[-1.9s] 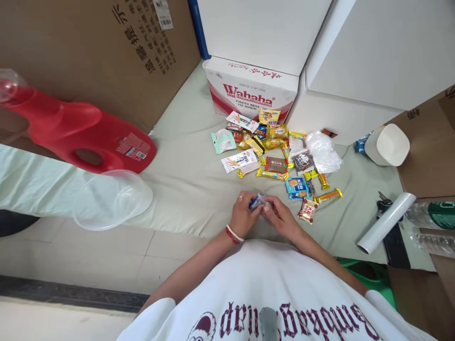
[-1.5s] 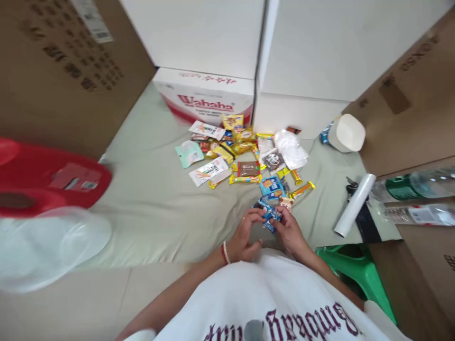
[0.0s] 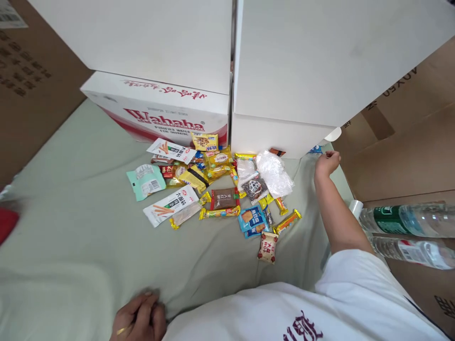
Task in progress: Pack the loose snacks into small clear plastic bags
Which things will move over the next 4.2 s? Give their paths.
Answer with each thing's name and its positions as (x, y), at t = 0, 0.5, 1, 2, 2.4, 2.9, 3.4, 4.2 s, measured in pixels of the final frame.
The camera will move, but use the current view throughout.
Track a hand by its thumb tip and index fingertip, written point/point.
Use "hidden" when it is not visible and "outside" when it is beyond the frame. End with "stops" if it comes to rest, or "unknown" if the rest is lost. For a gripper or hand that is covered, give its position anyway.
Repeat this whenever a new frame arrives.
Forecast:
clear plastic bag: (246, 169) (243, 168) (233, 255) (217, 261) (211, 255) (202, 245) (203, 244) (206, 248)
left hand: (153, 309)/(162, 295) (153, 309)/(159, 302) (224, 280)/(219, 248) (208, 260)/(209, 261) (185, 277)/(184, 275) (156, 298)/(156, 298) (226, 241)/(219, 230) (221, 253)/(215, 242)
right hand: (324, 157)/(325, 152) (239, 177)/(239, 177) (231, 252)/(232, 246) (229, 280)/(221, 258) (236, 237)/(238, 234) (246, 234)/(248, 232) (239, 235)/(242, 232) (221, 247)/(222, 242)

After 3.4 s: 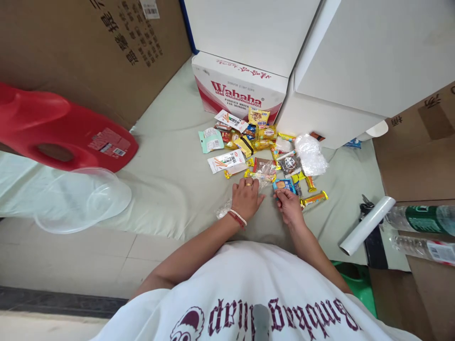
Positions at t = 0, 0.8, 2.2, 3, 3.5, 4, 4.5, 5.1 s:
clear plastic bag: (245, 192) (255, 189) (252, 225) (248, 217) stops
brown snack packet with red ends: (264, 167) (264, 167) (264, 167) (264, 167) (263, 167) (258, 197) (245, 206) (245, 206)
dark brown and white snack packet: (289, 164) (289, 164) (289, 164) (289, 164) (289, 164) (289, 164) (286, 163) (267, 206)
left hand: (263, 194)/(258, 186) (264, 195)/(258, 189) (214, 191)/(222, 195) (228, 217)/(227, 197) (225, 230)/(219, 203) (217, 215)/(220, 202) (223, 204)/(215, 186) (216, 207)/(225, 203)
right hand: (275, 190)/(276, 192) (267, 188)/(264, 189) (288, 203)/(288, 202) (272, 237)/(264, 225) (265, 166)/(266, 162) (261, 195)/(259, 196) (280, 170)/(289, 158) (270, 206)/(267, 204)

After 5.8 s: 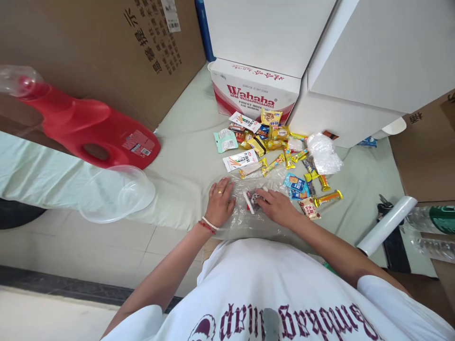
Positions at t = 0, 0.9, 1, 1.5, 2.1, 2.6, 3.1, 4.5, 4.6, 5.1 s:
clear plastic bag: (252, 207) (258, 195) (259, 194) (260, 194) (259, 194) (259, 196) (254, 196) (257, 195) (257, 195) (251, 197)
dark brown and white snack packet: (256, 200) (261, 194) (262, 193) (261, 193) (261, 194) (260, 197) (255, 198) (256, 192) (257, 192) (256, 196)
left hand: (233, 198)/(236, 183) (230, 192)/(229, 195) (231, 189)/(230, 189) (246, 193)/(247, 188) (246, 192)/(246, 195) (247, 195)/(247, 197) (245, 196)/(248, 198) (233, 188)/(236, 191) (234, 189)/(235, 193) (235, 185)/(236, 187)
right hand: (264, 205)/(256, 201) (285, 194)/(284, 196) (284, 186)/(283, 185) (263, 189)/(260, 184) (258, 187)/(258, 183) (260, 189)/(256, 190) (254, 190)/(253, 193) (253, 179)/(242, 164) (253, 179)/(245, 174) (262, 195)/(252, 193)

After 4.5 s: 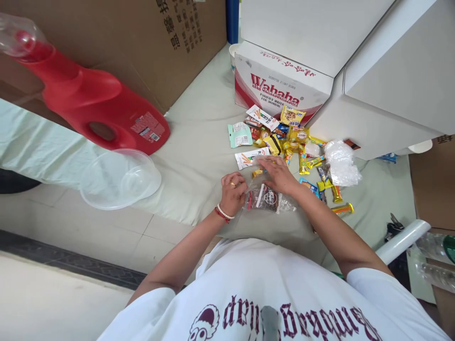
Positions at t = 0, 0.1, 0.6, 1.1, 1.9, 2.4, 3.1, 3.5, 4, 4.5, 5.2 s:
clear plastic bag: (267, 199) (267, 199) (260, 200) (261, 200) (278, 198) (258, 199) (294, 216) (390, 189) (397, 171) (403, 152) (406, 157)
brown snack packet with red ends: (260, 200) (261, 200) (258, 202) (258, 202) (275, 200) (258, 200) (293, 218) (390, 189) (397, 171) (403, 152) (406, 157)
dark brown and white snack packet: (268, 197) (269, 197) (267, 200) (266, 198) (279, 198) (258, 199) (294, 215) (390, 189) (397, 171) (403, 152) (406, 157)
clear plastic bag: (313, 150) (313, 150) (313, 150) (313, 150) (313, 150) (313, 150) (313, 150) (313, 150) (313, 150) (313, 150) (306, 165)
left hand: (243, 188)/(246, 192) (244, 189)/(245, 194) (245, 185)/(246, 187) (240, 200)/(238, 204) (270, 203)/(270, 205) (256, 194)/(251, 186) (280, 220)/(280, 202) (233, 215)/(229, 209) unknown
right hand: (265, 181)/(256, 164) (264, 181)/(257, 175) (274, 200)/(263, 197) (270, 209)/(256, 208) (286, 198)/(283, 199) (266, 198)/(262, 198) (294, 220)/(291, 205) (395, 189)/(399, 192) unknown

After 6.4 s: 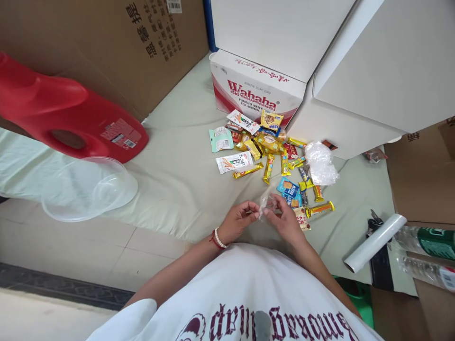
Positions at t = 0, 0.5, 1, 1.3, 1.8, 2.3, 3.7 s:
clear plastic bag: (265, 202) (269, 215) (270, 223) (274, 221) (274, 224) (270, 209) (243, 208)
left hand: (262, 214)/(259, 212) (254, 204)/(250, 190) (257, 197)/(258, 206) (251, 196)/(252, 204) (263, 218)/(263, 216) (252, 206)/(249, 211) (260, 203)/(257, 202)
right hand: (268, 210)/(270, 200) (283, 209)/(282, 211) (281, 216)/(280, 216) (287, 215)/(284, 217) (285, 214)/(284, 216) (290, 208)/(287, 207) (264, 214)/(263, 205)

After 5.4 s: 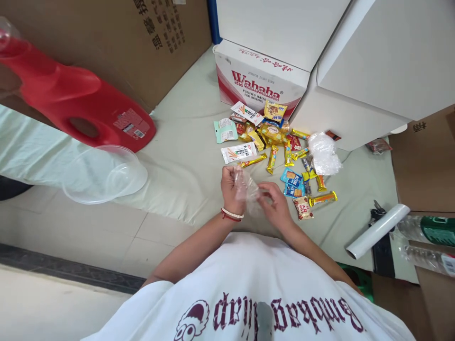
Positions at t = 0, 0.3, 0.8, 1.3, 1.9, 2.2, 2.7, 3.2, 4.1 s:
clear plastic bag: (247, 188) (266, 190) (263, 190) (265, 191) (261, 190) (253, 190) (247, 189) (246, 185) (253, 188)
right hand: (260, 198)/(260, 187) (280, 179)/(280, 179) (277, 178)/(277, 181) (289, 175)/(287, 181) (279, 186)/(281, 187) (282, 184)/(283, 188) (270, 188)/(275, 191) (274, 182)/(277, 187) (275, 189)/(277, 194)

